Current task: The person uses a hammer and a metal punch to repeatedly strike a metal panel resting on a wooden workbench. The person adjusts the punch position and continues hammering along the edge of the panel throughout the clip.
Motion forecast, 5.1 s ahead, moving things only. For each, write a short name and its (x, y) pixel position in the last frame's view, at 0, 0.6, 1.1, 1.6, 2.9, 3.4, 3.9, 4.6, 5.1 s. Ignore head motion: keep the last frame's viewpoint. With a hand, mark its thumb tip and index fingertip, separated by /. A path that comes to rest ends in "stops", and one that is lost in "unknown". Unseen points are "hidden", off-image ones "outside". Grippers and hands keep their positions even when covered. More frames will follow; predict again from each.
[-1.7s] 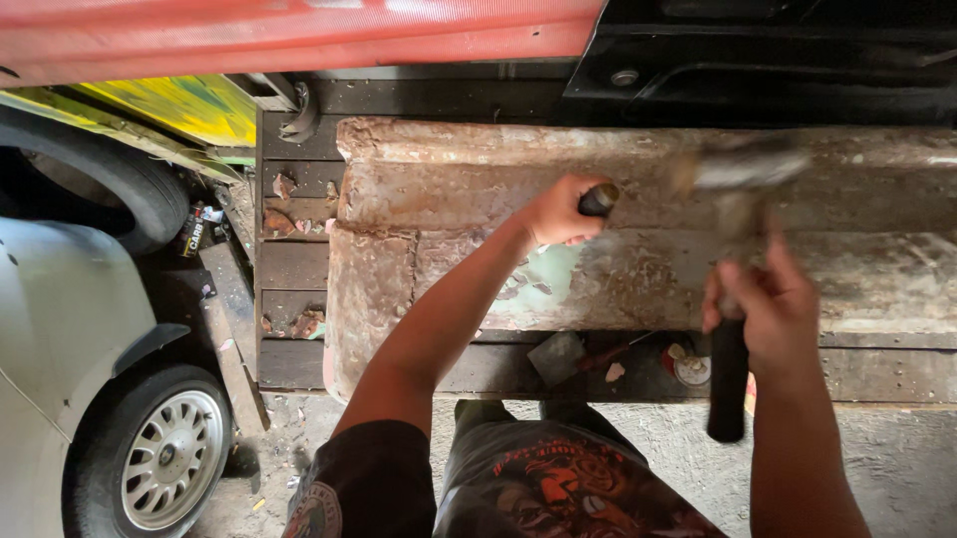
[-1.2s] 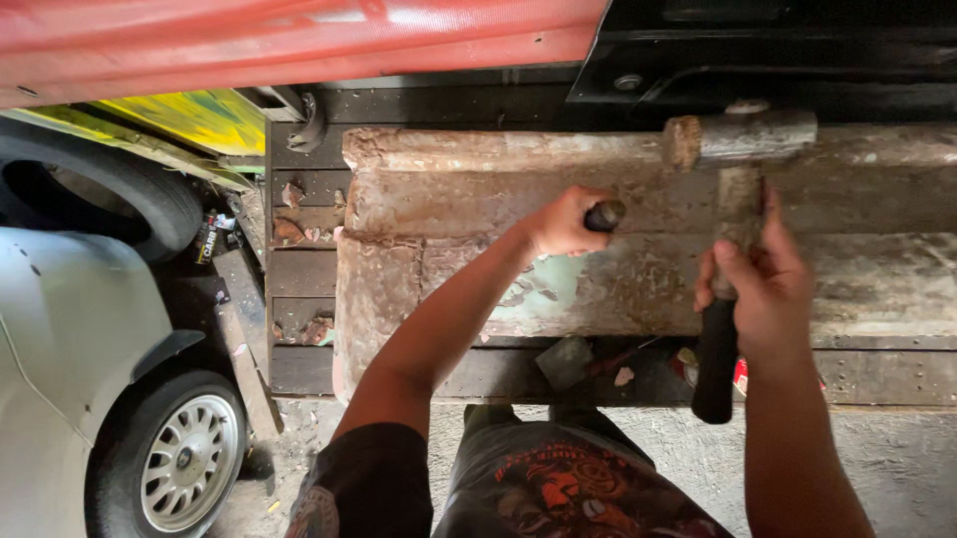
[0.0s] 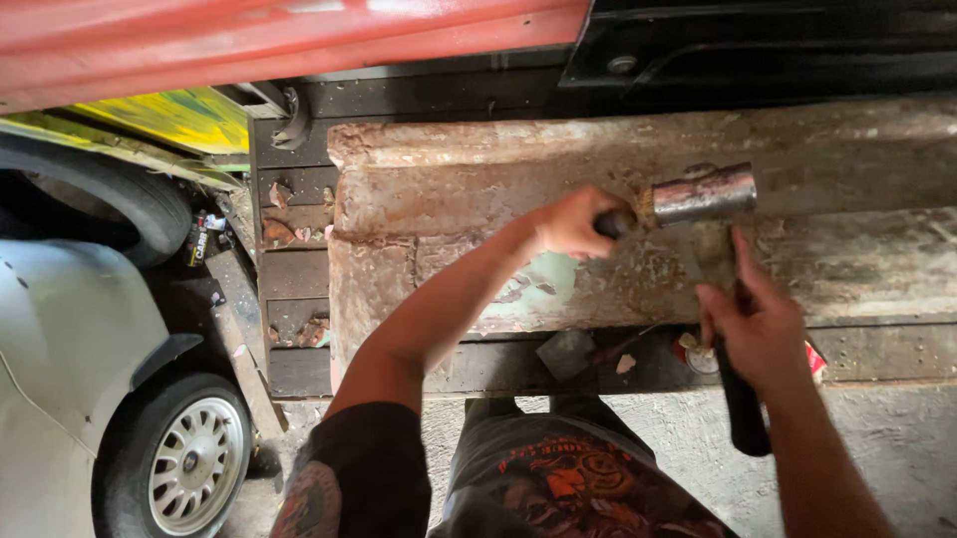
metal hammer with black grip: (718, 269) (698, 270) (749, 254) (699, 237) (653, 233) (587, 235) stops
metal punch with yellow-black handle: (601, 229) (595, 241) (543, 206) (515, 248) (416, 277) (370, 336) (383, 351) (410, 365) (431, 350)
left hand: (606, 253)/(635, 237) (612, 254)/(637, 224) (565, 203)/(563, 192) (530, 224)/(524, 233) (416, 256)/(415, 257) (381, 321)/(373, 315) (388, 340)/(380, 331) (413, 360)/(403, 352) (443, 344)/(435, 334)
right hand: (713, 294)/(743, 230) (686, 292)/(719, 229) (729, 269)/(773, 210) (695, 253)/(700, 201) (646, 259)/(641, 232) (584, 259)/(576, 236) (583, 265)/(570, 239) (589, 259)/(564, 228) (588, 262)/(563, 232)

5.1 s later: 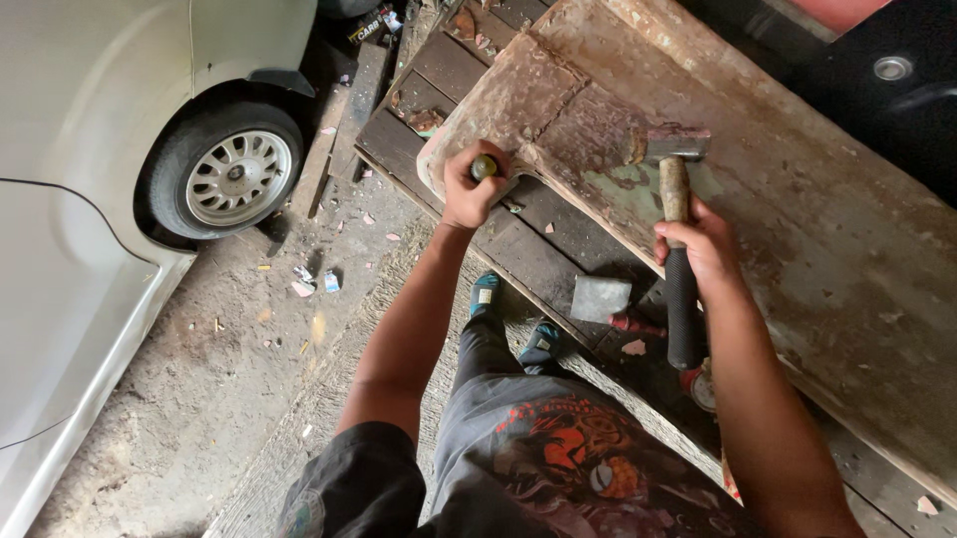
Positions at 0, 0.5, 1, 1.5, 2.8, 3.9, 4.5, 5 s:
metal hammer with black grip: (676, 209) (681, 206) (679, 203) (680, 200) (668, 230) (657, 282) stops
metal punch with yellow-black handle: (487, 175) (527, 222) (531, 232) (527, 235) (540, 224) stops
left hand: (500, 179)/(501, 167) (545, 232)/(546, 219) (552, 254)/(554, 226) (550, 248)/(550, 227) (562, 244)/(562, 214) (562, 246)/(560, 229) stops
right hand: (662, 229)/(663, 192) (666, 229)/(668, 192) (667, 226)/(669, 185) (665, 225)/(669, 183) (656, 258)/(674, 194) (642, 293)/(645, 288) (644, 297)/(648, 284) (644, 300)/(649, 290)

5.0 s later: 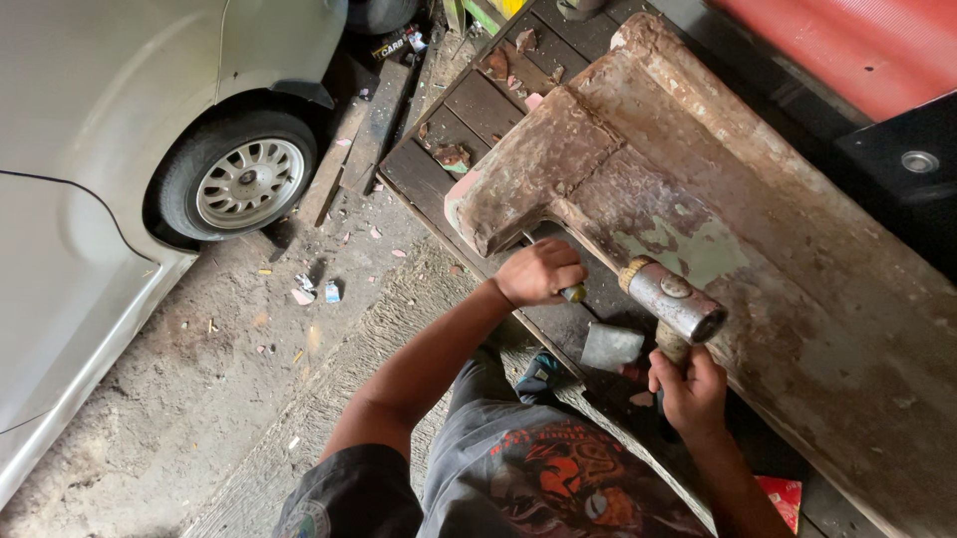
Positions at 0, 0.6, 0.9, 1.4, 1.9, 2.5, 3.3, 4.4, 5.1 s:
metal hammer with black grip: (671, 342) (668, 344) (678, 350) (675, 355) (673, 350) (673, 358) (667, 341) (740, 359) (712, 337)
metal punch with yellow-black handle: (559, 278) (553, 268) (566, 287) (567, 277) (562, 279) (570, 280) (558, 290) (502, 231) (419, 222)
left hand: (578, 292)/(581, 275) (566, 292)/(573, 270) (585, 297)/(583, 286) (592, 275)/(589, 273) (569, 302)/(578, 283) (595, 282)/(590, 279) (576, 303)/(577, 286) (520, 222)/(511, 217) (435, 213)/(426, 208)
right hand: (658, 357)/(662, 347) (657, 362)/(659, 350) (664, 363)/(665, 359) (662, 373)/(664, 365) (657, 375)/(660, 369) (661, 373)/(663, 358) (654, 357)/(656, 344) (723, 371)/(719, 370) (696, 351)/(691, 345)

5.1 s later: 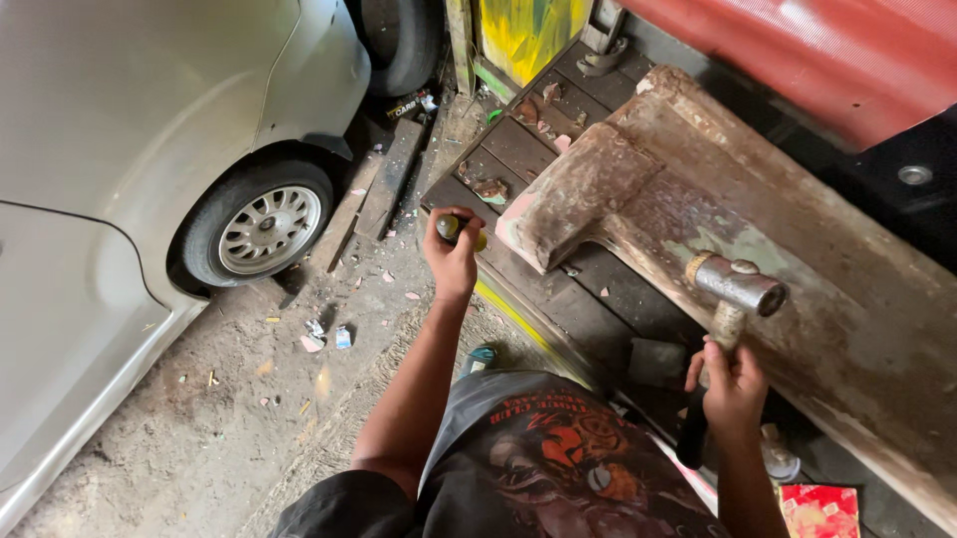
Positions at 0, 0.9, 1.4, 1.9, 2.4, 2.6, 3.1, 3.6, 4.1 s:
metal hammer with black grip: (722, 335) (663, 344) (665, 307) (631, 142) (633, 92) (631, 77) (665, 45) (621, 105) (646, 85)
metal punch with yellow-black handle: (459, 232) (527, 145) (531, 147) (534, 149) (537, 157) (541, 159) (539, 145) (544, 158) (528, 144)
left hand: (474, 224)/(466, 219) (546, 130)/(539, 129) (547, 139)/(546, 136) (553, 142)/(551, 135) (555, 149)/(549, 147) (560, 153)/(559, 144) (557, 140)/(551, 139) (562, 157)/(557, 148) (547, 137)/(541, 135)
right hand: (709, 348)/(704, 344) (648, 352)/(644, 355) (651, 316)/(647, 318) (623, 140)/(616, 149) (632, 113)/(644, 107) (631, 97)/(649, 82) (645, 63)/(649, 55) (631, 120)/(638, 108) (632, 104)/(634, 97)

